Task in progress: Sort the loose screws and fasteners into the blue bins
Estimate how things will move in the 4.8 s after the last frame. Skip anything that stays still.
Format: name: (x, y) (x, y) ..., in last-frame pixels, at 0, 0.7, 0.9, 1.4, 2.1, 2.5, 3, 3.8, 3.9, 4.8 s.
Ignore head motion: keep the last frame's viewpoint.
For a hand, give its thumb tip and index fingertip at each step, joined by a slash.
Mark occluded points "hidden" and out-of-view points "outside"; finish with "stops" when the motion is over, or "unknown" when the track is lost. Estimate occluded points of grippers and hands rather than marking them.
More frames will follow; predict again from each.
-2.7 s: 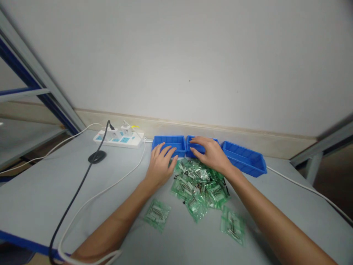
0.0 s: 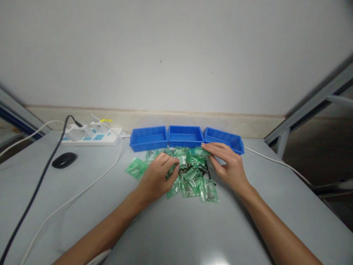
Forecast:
green bag of fasteners: (181, 157) (184, 156) (165, 134) (148, 138) (148, 138) hidden hidden hidden hidden hidden
green bag of fasteners: hidden hidden (182, 156) (182, 156) (183, 155) (147, 139) (147, 139) hidden hidden hidden
green bag of fasteners: (197, 155) (197, 155) (197, 155) (197, 155) (196, 157) (195, 158) (201, 153) (158, 137) stops
green bag of fasteners: hidden hidden hidden hidden hidden (181, 157) (181, 157) (181, 157) (181, 157) (179, 150)
left hand: (177, 167)/(181, 166) (181, 171)/(184, 168) (169, 152)/(167, 142) (175, 158)/(179, 154) (180, 168)/(185, 166) (160, 145)/(159, 138) (178, 163)/(183, 160) (163, 148)/(156, 132) (166, 150)/(162, 136) (174, 159)/(177, 156)
right hand: (210, 155)/(201, 148) (193, 162)/(192, 151) (204, 155)/(201, 147) (209, 160)/(198, 152) (193, 159)/(193, 148) (205, 166)/(193, 154) (205, 153)/(205, 149) (203, 164)/(191, 159) (203, 161)/(192, 158) (203, 159)/(198, 151)

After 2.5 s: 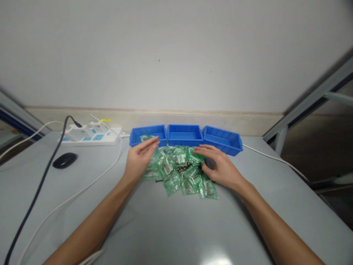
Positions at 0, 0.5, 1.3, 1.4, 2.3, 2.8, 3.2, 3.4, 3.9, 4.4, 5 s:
green bag of fasteners: (195, 156) (200, 151) (157, 136) (157, 136) (157, 136) hidden hidden hidden hidden hidden hidden
green bag of fasteners: (180, 156) (180, 156) (180, 156) (180, 156) (179, 148) (151, 137) (151, 137) (151, 137) (151, 137) hidden hidden
green bag of fasteners: hidden hidden hidden hidden (197, 159) (198, 159) (196, 159) (198, 157) (191, 155) (151, 137) (151, 137)
green bag of fasteners: (208, 188) (208, 188) (208, 188) (208, 188) (208, 188) (208, 188) (208, 188) (208, 188) (208, 188) (209, 185) (189, 159)
left hand: (160, 144)/(158, 137) (178, 162)/(183, 158) (162, 147)/(155, 131) (166, 149)/(162, 135) (174, 157)/(176, 155) (167, 149)/(166, 141) (174, 156)/(174, 147) (175, 158)/(177, 149) (184, 169)/(191, 165) (165, 147)/(162, 135) (183, 171)/(190, 169)
right hand: (205, 164)/(192, 152) (204, 151)/(204, 147) (203, 162)/(190, 157) (202, 159)/(192, 156) (202, 157)/(197, 149) (207, 168)/(194, 154) (203, 169)/(192, 156) (203, 162)/(193, 153) (195, 161)/(193, 147) (206, 190)/(209, 174) (196, 164)/(202, 151)

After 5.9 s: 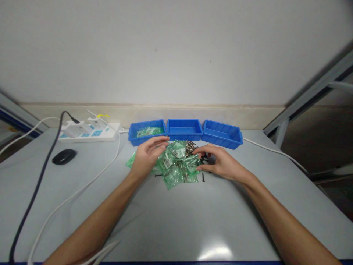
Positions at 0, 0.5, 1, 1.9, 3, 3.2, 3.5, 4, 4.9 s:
green bag of fasteners: (192, 163) (196, 153) (182, 150) (146, 131) hidden hidden hidden hidden hidden
green bag of fasteners: hidden hidden hidden (175, 150) (148, 130) (148, 130) hidden hidden hidden
green bag of fasteners: (190, 175) (190, 175) (190, 175) (190, 175) (187, 165) (184, 149) (180, 148) (146, 131) hidden
left hand: (168, 145)/(168, 139) (182, 164)/(189, 158) (177, 155)/(181, 153) (164, 148)/(168, 144) (161, 141)/(161, 134) (174, 153)/(174, 146) (179, 154)/(176, 148) (156, 140)/(154, 132) (171, 144)/(171, 139)
right hand: (196, 168)/(192, 154) (202, 156)/(204, 146) (198, 152)/(199, 144) (182, 151)/(183, 144) (188, 167)/(185, 157) (189, 157)/(191, 145) (186, 153)/(189, 138) (177, 155)/(178, 145) (187, 148)/(188, 141)

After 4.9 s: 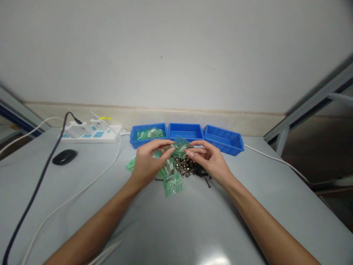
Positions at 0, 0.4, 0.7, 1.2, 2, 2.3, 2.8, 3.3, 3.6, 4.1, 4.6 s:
green bag of fasteners: (181, 148) (145, 135) hidden hidden hidden hidden hidden hidden hidden hidden hidden
green bag of fasteners: hidden (181, 151) (182, 149) (184, 152) (149, 133) hidden hidden hidden hidden hidden hidden
green bag of fasteners: (173, 185) (173, 185) (173, 185) (173, 185) (176, 180) (177, 174) (181, 159) (153, 133) hidden hidden hidden
green bag of fasteners: hidden hidden hidden hidden hidden hidden hidden (166, 158) (164, 160) (171, 153) (154, 133)
left hand: (173, 149)/(173, 143) (140, 142)/(148, 136) (146, 143)/(153, 135) (180, 158)/(179, 149) (146, 144)/(154, 140) (164, 158)/(173, 156) (178, 164)/(179, 157) (150, 133)/(155, 130) (149, 144)/(159, 139) (169, 159)/(167, 151) (149, 136)/(156, 134)
right hand: (188, 153)/(189, 146) (182, 153)/(185, 143) (184, 150)/(184, 147) (188, 156)/(194, 150) (173, 191)/(175, 174) (176, 179)/(177, 173) (183, 163)/(187, 148) (179, 159)/(176, 150) (164, 171)/(162, 155) (175, 156)/(178, 141) (176, 161)/(165, 149)

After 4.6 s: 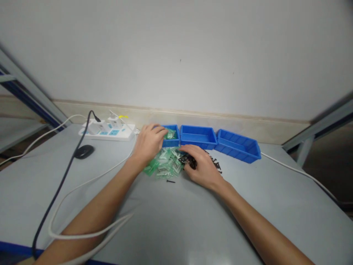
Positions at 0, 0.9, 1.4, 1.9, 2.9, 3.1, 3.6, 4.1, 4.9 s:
green bag of fasteners: (177, 158) (185, 156) (170, 133) (167, 132) hidden hidden hidden hidden hidden
green bag of fasteners: hidden hidden (175, 166) (177, 166) (185, 145) (166, 132) (164, 133) hidden hidden
green bag of fasteners: hidden hidden (163, 154) (163, 154) (164, 155) (164, 155) (165, 157) (187, 155) (171, 131)
left hand: (163, 136)/(169, 134) (183, 161)/(182, 149) (165, 130)/(173, 132) (162, 146)/(169, 150) (170, 163)/(166, 164) (164, 163)/(161, 164) (163, 160)/(168, 157) (182, 154)/(177, 151) (164, 167)/(161, 159)
right hand: (189, 164)/(178, 150) (191, 159)/(192, 154) (201, 148)/(200, 143) (187, 166)/(182, 159) (187, 145)/(187, 141) (176, 131)/(172, 128) (179, 143)/(174, 141) (190, 160)/(190, 150) (183, 134)/(178, 127)

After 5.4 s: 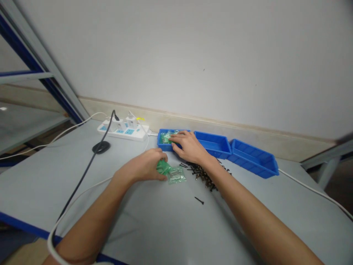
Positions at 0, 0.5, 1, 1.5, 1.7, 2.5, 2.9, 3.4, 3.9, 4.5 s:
green bag of fasteners: (170, 138) (168, 138) (182, 137) hidden hidden hidden hidden hidden hidden hidden
green bag of fasteners: (163, 168) (167, 155) (202, 160) (203, 164) (202, 161) (176, 137) (177, 137) (177, 137) (177, 137) hidden
green bag of fasteners: (177, 176) (177, 176) (177, 176) (177, 176) (177, 176) (174, 164) (195, 158) (202, 165) (188, 141) (169, 138)
left hand: (165, 176)/(167, 164) (166, 158)/(175, 155) (201, 167)/(193, 157) (203, 170)/(195, 158) (199, 167)/(195, 155) (182, 165)/(174, 159) (196, 163)/(191, 154) (203, 171)/(195, 162) (176, 166)/(171, 167) (173, 168)/(171, 166)
right hand: (174, 145)/(168, 142) (178, 140)/(170, 133) (207, 171)/(207, 166) (210, 174)/(205, 164) (209, 166)/(206, 161) (187, 143)/(179, 137) (198, 162)/(197, 153) (208, 167)/(207, 159) (192, 141)/(191, 135) (168, 140)/(166, 133)

